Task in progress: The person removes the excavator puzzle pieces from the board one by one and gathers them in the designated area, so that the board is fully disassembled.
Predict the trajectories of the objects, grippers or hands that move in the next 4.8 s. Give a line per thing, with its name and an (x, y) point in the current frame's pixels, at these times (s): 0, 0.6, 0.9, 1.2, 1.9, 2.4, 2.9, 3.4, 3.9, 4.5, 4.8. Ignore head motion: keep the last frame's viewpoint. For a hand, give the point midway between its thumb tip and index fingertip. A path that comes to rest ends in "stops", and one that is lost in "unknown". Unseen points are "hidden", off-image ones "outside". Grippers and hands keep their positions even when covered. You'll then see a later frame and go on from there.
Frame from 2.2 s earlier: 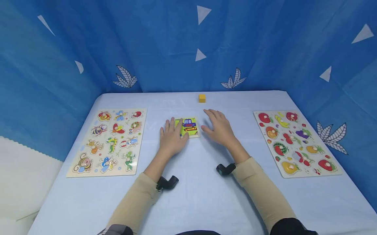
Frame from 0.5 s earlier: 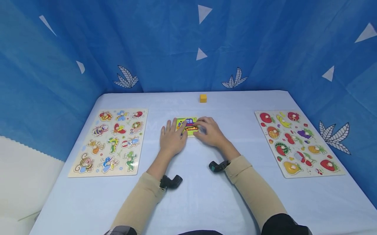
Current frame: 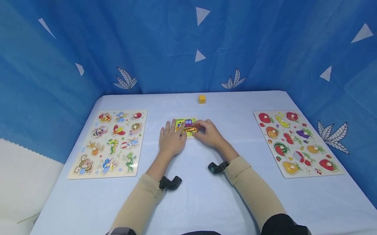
green jigsaw corner piece with red and yellow track: (194, 131) (208, 129) (224, 129) (236, 130) (241, 130) stops
right hand: (192, 130) (207, 126) (224, 127) (235, 128) (240, 129) (241, 129) (240, 130) (232, 127) (201, 129) (186, 131) (186, 132)

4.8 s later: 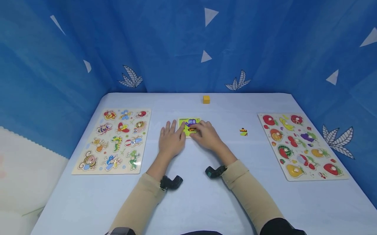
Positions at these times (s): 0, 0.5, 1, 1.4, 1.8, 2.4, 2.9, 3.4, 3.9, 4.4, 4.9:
green jigsaw edge piece with track: (190, 133) (191, 132) (191, 132) (200, 129) (216, 130) (223, 129) stops
right hand: (189, 131) (191, 132) (191, 132) (201, 129) (217, 129) (226, 129) (227, 130) (226, 131) (212, 127) (189, 130) (182, 132)

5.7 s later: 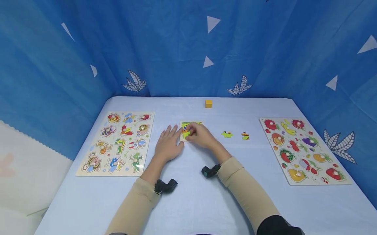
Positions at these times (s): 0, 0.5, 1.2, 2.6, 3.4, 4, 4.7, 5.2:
green jigsaw corner piece with blue patch: (186, 134) (198, 130) (213, 131) hidden hidden hidden hidden hidden
left hand: (182, 135) (182, 134) (180, 133) (186, 127) stops
right hand: (185, 134) (196, 130) (212, 130) (202, 129) (197, 130) stops

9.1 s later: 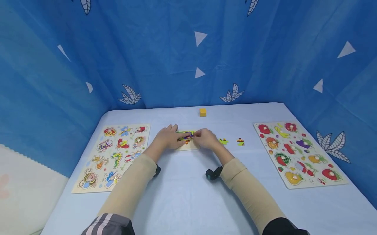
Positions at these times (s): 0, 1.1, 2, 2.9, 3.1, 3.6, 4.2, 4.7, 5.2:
purple and red jigsaw piece: (193, 136) (193, 137) (212, 131) (234, 126) (236, 126) stops
right hand: (193, 138) (194, 139) (213, 130) (237, 125) (239, 125) (241, 128) (240, 128) (230, 122) (203, 128)

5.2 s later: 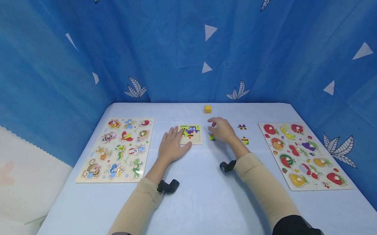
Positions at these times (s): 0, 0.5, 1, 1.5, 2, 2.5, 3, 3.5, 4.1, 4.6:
right hand: (207, 125) (192, 132) (188, 133) stops

